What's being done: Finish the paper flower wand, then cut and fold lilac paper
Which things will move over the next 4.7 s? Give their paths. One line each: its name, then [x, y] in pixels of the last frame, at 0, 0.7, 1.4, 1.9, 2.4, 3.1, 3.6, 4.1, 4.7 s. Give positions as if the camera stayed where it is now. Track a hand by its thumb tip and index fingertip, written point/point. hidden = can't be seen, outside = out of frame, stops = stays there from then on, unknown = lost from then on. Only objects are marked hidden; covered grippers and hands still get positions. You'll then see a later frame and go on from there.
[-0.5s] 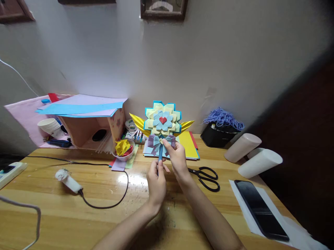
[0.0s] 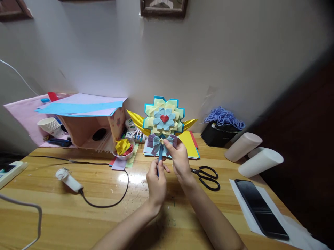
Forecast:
paper flower wand: [163, 129] [167, 130] [167, 131] [164, 130] [166, 130] [154, 124] [140, 120] [188, 132] [174, 139]
left hand: [161, 162]/[165, 162] [162, 166]/[164, 162] [163, 166]/[166, 164] [161, 164]/[165, 163] [163, 166]/[166, 164] [156, 156]/[161, 159] [144, 146]/[148, 146] [159, 156]/[157, 152] [145, 144]/[143, 133]
right hand: [166, 140]/[168, 139] [165, 145]/[168, 141] [165, 145]/[167, 140] [163, 145]/[163, 145] [164, 145]/[164, 145] [161, 143]/[159, 145] [140, 164]/[140, 165] [192, 163]/[189, 166] [183, 177]/[182, 181]

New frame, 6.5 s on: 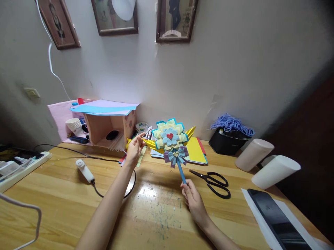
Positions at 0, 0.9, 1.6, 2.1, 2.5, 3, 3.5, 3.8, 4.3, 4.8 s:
paper flower wand: [172, 143] [172, 143] [186, 141] [172, 116] [168, 123] [163, 128] [161, 132] [162, 133] [162, 134] [182, 136]
left hand: [140, 137]/[144, 134] [146, 142]/[148, 140] [173, 168]/[175, 173] [168, 163]/[170, 171] [163, 133]/[161, 133] [165, 134]/[160, 140] [163, 137]/[160, 141] [164, 138]/[160, 142] [164, 140]/[161, 144] [164, 151]/[162, 152]
right hand: [184, 185]/[182, 189] [184, 185]/[182, 190] [185, 177]/[183, 176] [177, 140]/[176, 139] [166, 156]/[164, 155] [163, 163]/[163, 164] [162, 165]/[162, 166] [162, 166]/[162, 168] [162, 167]/[162, 170] [175, 155]/[175, 158]

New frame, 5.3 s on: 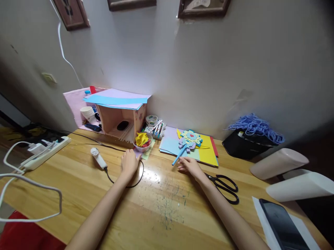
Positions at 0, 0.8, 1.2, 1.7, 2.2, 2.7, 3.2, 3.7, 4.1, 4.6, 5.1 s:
small lilac paper rectangle: [138, 155] [133, 158] [168, 188] [168, 189] [170, 191] [172, 188] [169, 194] stops
white marker pen: hidden hidden hidden hidden [156, 127] [190, 186] [202, 204] [205, 230] [237, 215] [197, 189] [200, 189]
left hand: [139, 155]/[134, 154] [128, 156]/[129, 152] [156, 177]/[158, 176] [156, 174]/[159, 179] [158, 180]/[161, 180] [158, 181]/[160, 178] [157, 186]/[156, 178] [181, 218]/[179, 219] [169, 204]/[165, 216] [183, 211]/[183, 209] [183, 209]/[182, 207]
right hand: [178, 158]/[179, 162] [176, 158]/[173, 162] [169, 132]/[167, 132] [158, 128]/[155, 127] [158, 124]/[156, 125] [197, 191]/[191, 188] [216, 232]/[197, 196] [191, 219]/[185, 221] [217, 201]/[213, 203] [184, 183]/[190, 187] [186, 182]/[192, 189]

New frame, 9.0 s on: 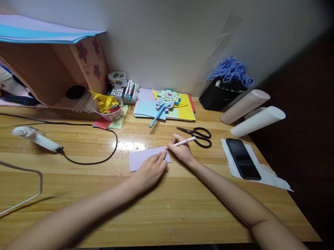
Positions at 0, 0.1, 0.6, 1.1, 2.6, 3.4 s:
right hand: [169, 144]/[175, 146] [169, 144]/[174, 146] [166, 142]/[173, 146] [166, 144]/[173, 148] [169, 145]/[175, 146] [168, 138]/[174, 142]

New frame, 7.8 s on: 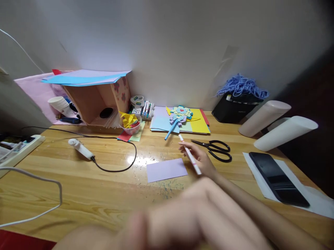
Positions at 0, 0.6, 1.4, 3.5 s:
white marker pen: [190, 155] [180, 161] [203, 167] [194, 152]
left hand: [145, 182]/[166, 201] [178, 169]/[176, 176] [185, 175]/[184, 187] unknown
right hand: [185, 153]/[181, 145] [179, 159]/[182, 153] [189, 164]/[180, 158] [179, 154]/[187, 157]

